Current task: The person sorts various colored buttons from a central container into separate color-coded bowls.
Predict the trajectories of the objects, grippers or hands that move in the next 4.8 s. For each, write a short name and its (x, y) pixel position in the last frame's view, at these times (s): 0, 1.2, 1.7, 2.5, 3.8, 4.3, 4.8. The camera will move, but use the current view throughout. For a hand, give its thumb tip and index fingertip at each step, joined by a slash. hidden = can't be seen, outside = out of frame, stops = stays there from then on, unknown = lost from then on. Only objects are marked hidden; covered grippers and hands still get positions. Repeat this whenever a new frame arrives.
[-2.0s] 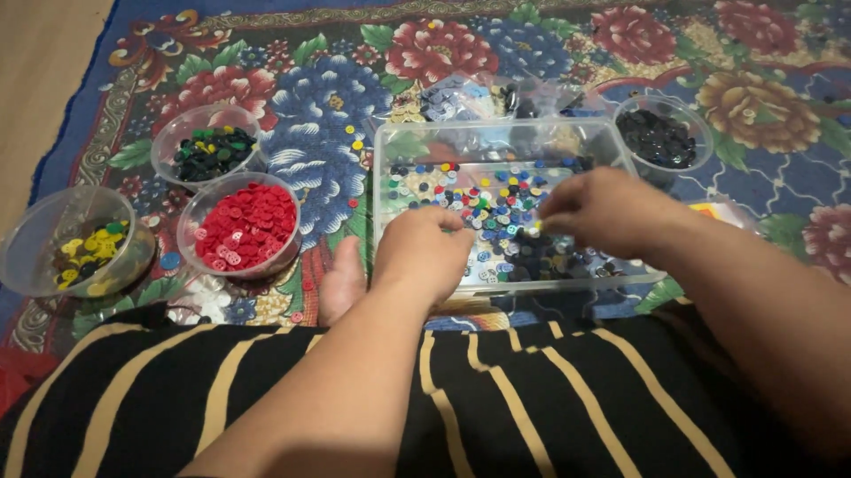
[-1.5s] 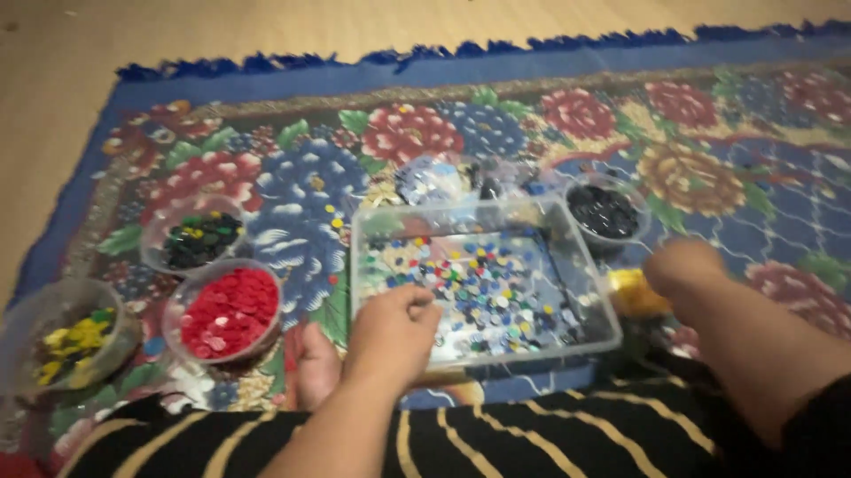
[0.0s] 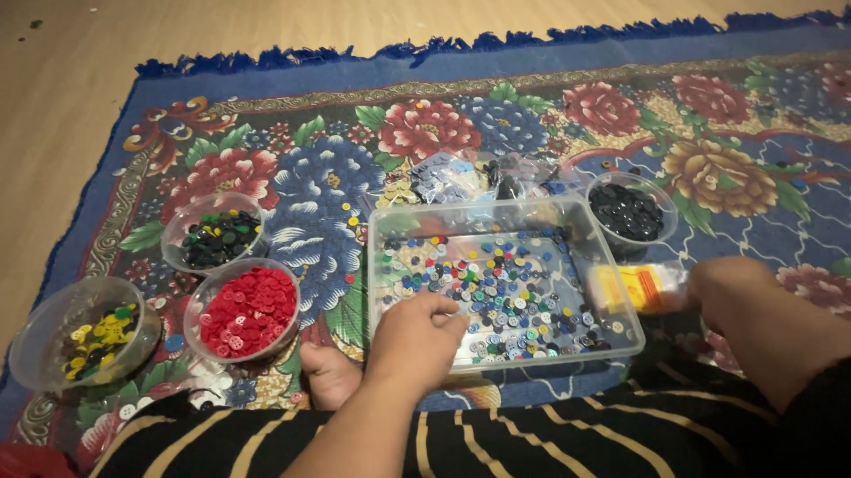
small clear zip bag: hidden (477, 293) (477, 300) (467, 308) (476, 297) (480, 293) (471, 291)
left hand: (460, 324)/(452, 316) (482, 290)/(470, 313) (481, 292)/(472, 296) (458, 296)/(464, 302) (468, 313)/(471, 319) (473, 312)/(475, 306) (472, 314)/(462, 270)
right hand: (666, 303)/(705, 317) (478, 317)/(489, 313) (483, 300)/(492, 305) (473, 294)/(476, 310) (487, 298)/(489, 302) (484, 296)/(477, 284) (485, 288)/(480, 284)

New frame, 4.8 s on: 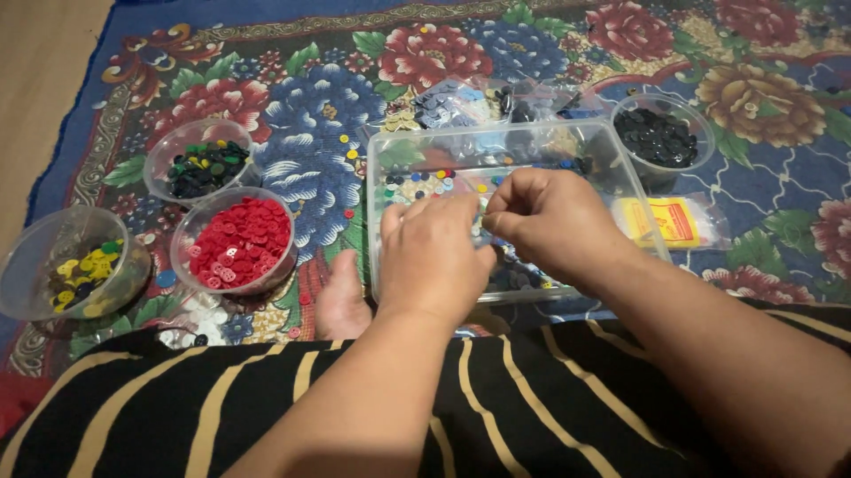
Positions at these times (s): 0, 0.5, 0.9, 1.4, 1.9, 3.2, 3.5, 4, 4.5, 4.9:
small clear zip bag: (483, 226) (474, 229) (470, 225) (471, 220) (468, 220) (470, 206) (465, 205) (463, 208) (463, 199) (452, 209)
left hand: (483, 251)/(473, 204) (460, 233)/(459, 237) (463, 248)/(460, 211) (466, 240)/(458, 232) (479, 233)/(463, 216) (475, 237)/(460, 195) (472, 236)/(458, 200) (468, 240)/(452, 202) (472, 221)/(453, 171) (460, 230)/(436, 191)
right hand: (498, 223)/(492, 218) (461, 234)/(468, 242) (473, 221)/(475, 242) (480, 222)/(479, 232) (570, 224)/(565, 216) (488, 196)/(493, 194) (501, 191)/(501, 190) (526, 235)/(522, 227) (509, 254)/(497, 245) (509, 221)/(492, 213)

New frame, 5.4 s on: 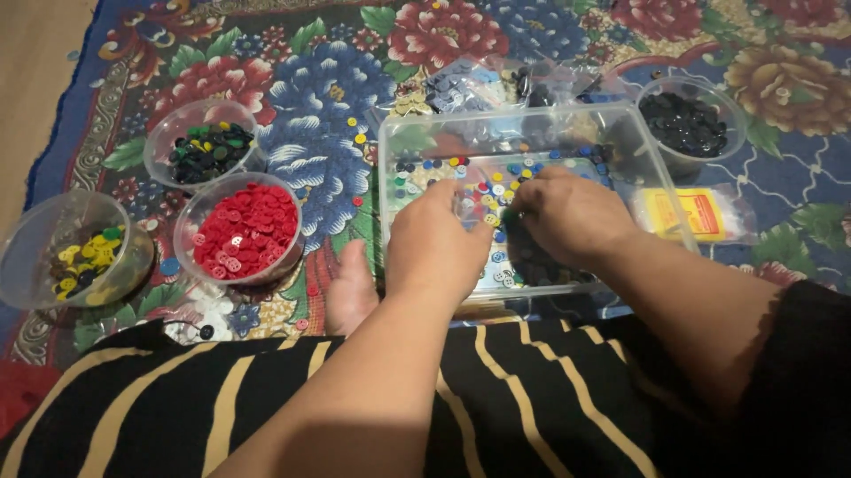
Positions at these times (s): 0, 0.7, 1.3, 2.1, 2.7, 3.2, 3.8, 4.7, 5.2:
left hand: (479, 228)/(458, 196) (478, 227)/(458, 197) (472, 227)/(456, 198) (466, 229)/(452, 200) (467, 229)/(451, 200) (468, 229)/(456, 197) (470, 233)/(474, 223) stops
right hand: (531, 219)/(519, 212) (528, 235)/(514, 224) (539, 215)/(527, 201) (506, 218)/(502, 215) (497, 234)/(488, 231) (491, 188)/(499, 186) (476, 228)/(476, 223) (476, 222)/(486, 242) (472, 229)/(483, 243)

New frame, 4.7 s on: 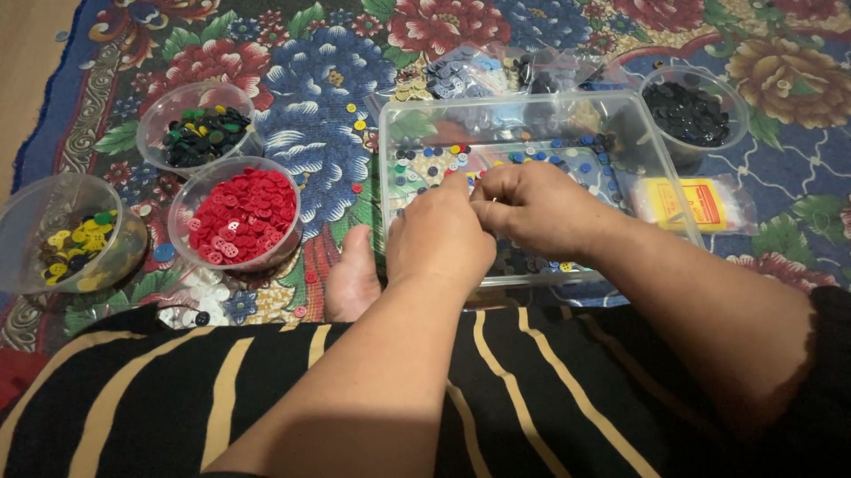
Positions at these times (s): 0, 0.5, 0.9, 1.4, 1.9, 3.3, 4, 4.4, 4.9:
small clear zip bag: (475, 194) (473, 194) (472, 192) (456, 184) (458, 185) (429, 167) (440, 178) (442, 182) (477, 177)
left hand: (481, 209)/(466, 208) (473, 218)/(467, 209) (467, 212)/(476, 206) (440, 205)/(437, 196) (461, 171)/(443, 174) (425, 184)/(411, 159) (439, 193)/(431, 174) (436, 193)/(435, 181) (464, 201)/(477, 193)
right hand: (475, 212)/(484, 233) (470, 218)/(481, 233) (464, 210)/(465, 223) (524, 186)/(516, 175) (487, 218)/(485, 210) (496, 194)/(466, 173) (472, 211)/(463, 191) (481, 180)/(493, 185) (476, 194)/(489, 215)

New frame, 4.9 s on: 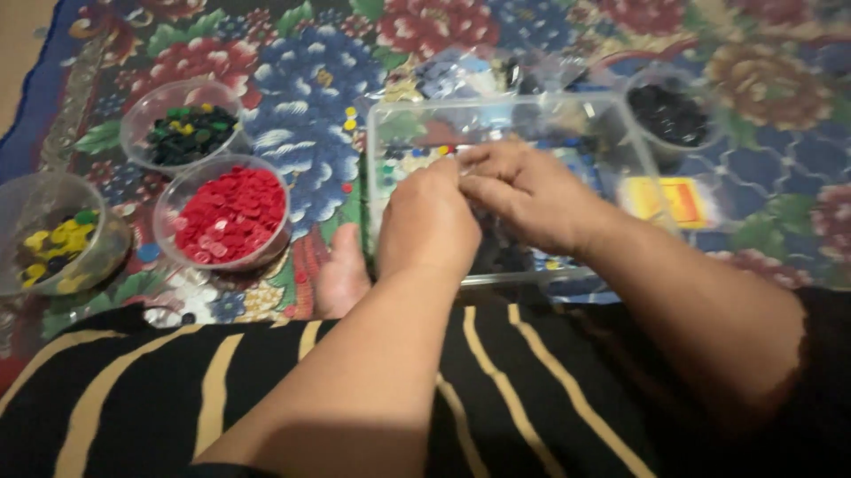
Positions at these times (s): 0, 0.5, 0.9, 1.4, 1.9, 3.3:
small clear zip bag: (463, 173) (514, 220) (528, 219) (501, 224) (489, 218) (463, 197)
left hand: (450, 197)/(463, 189) (524, 253)/(508, 197) (544, 265)/(503, 212) (502, 257)/(490, 203) (480, 240)/(484, 201) (451, 215)/(458, 190)
right hand: (462, 189)/(475, 211) (523, 236)/(524, 237) (562, 220)/(559, 219) (503, 231)/(505, 244) (497, 228)/(494, 241) (480, 180)/(486, 193)

